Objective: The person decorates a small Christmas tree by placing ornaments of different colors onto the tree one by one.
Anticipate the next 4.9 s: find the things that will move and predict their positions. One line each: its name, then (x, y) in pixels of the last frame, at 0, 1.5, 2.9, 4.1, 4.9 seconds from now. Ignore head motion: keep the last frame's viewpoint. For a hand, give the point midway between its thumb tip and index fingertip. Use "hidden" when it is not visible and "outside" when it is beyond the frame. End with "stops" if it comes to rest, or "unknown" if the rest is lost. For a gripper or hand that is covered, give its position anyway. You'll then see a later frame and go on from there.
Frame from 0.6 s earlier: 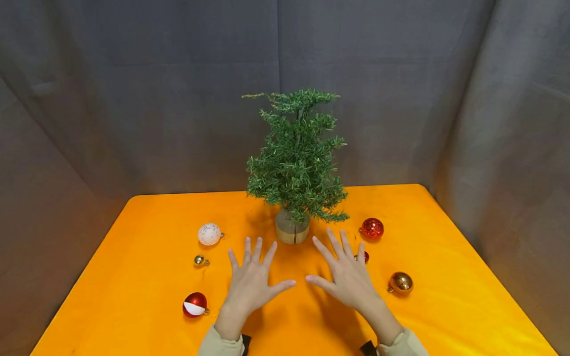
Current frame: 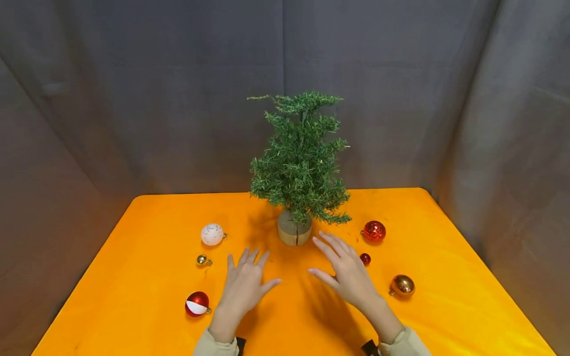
left hand: (278, 261) (235, 269) (203, 289) stops
right hand: (311, 249) (298, 222) (283, 204) (279, 194) (278, 195)

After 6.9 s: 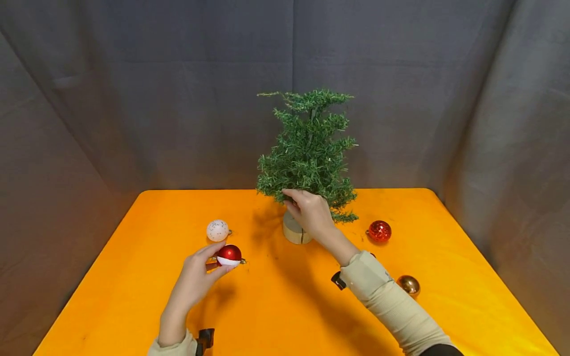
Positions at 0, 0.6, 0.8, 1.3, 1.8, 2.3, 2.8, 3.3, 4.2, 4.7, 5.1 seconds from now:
red and white striped ball ornament: (229, 256) (237, 243) (242, 237) (247, 222) (252, 210) (253, 205) (258, 204) (261, 205) (263, 216) (265, 222) (270, 225)
left hand: (235, 250) (243, 240) (246, 235) (250, 220) (254, 207) (254, 202) (257, 202) (260, 204) (262, 211) (264, 215) (268, 218)

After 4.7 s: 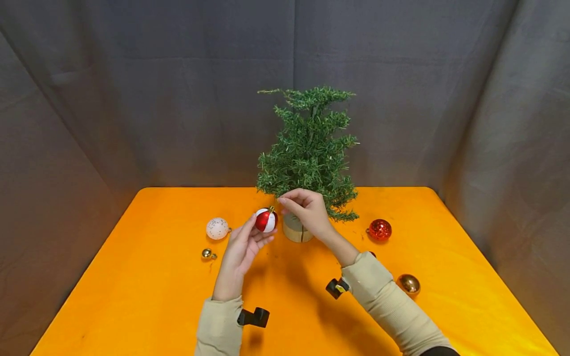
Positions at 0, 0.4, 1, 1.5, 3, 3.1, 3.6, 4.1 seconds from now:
red and white striped ball ornament: (265, 221) (270, 224) (277, 224) (278, 223) (275, 221) (275, 219) stops
left hand: (264, 214) (268, 217) (269, 211) (279, 205) (278, 197) (277, 196) (277, 191) (279, 189)

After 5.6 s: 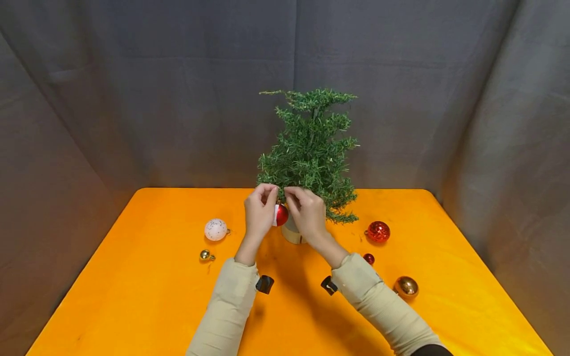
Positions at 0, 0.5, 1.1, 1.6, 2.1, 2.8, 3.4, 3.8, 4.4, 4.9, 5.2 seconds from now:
left hand: (280, 188) (281, 189) (279, 195) (279, 198) (277, 197) (270, 200) (261, 203) (252, 205) (237, 209) (221, 216) (210, 222)
right hand: (287, 190) (287, 192) (286, 196) (287, 196) (287, 193) (287, 186) (296, 174) (303, 169) stops

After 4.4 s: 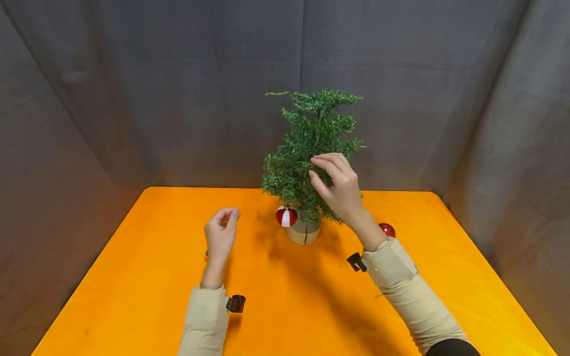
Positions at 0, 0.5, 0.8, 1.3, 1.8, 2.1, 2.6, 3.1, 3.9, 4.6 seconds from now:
left hand: (243, 208) (227, 215) (216, 221) (212, 230) (213, 238) (215, 241) (215, 247) (215, 249) (214, 247) (215, 241)

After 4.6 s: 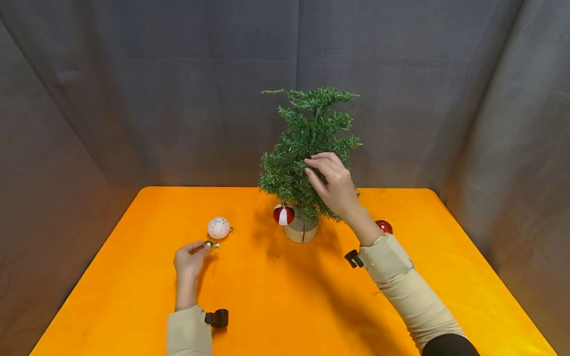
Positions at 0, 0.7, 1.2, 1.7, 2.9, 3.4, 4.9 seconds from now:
small gold ball ornament: (208, 245) (210, 231) (217, 221) (228, 212) (266, 191) (277, 182) (288, 188)
left hand: (213, 240) (213, 227) (220, 218) (230, 210) (266, 190) (277, 181) (287, 186)
right hand: (305, 166) (305, 167) (305, 168) (305, 167) (304, 168) (303, 172) (299, 178)

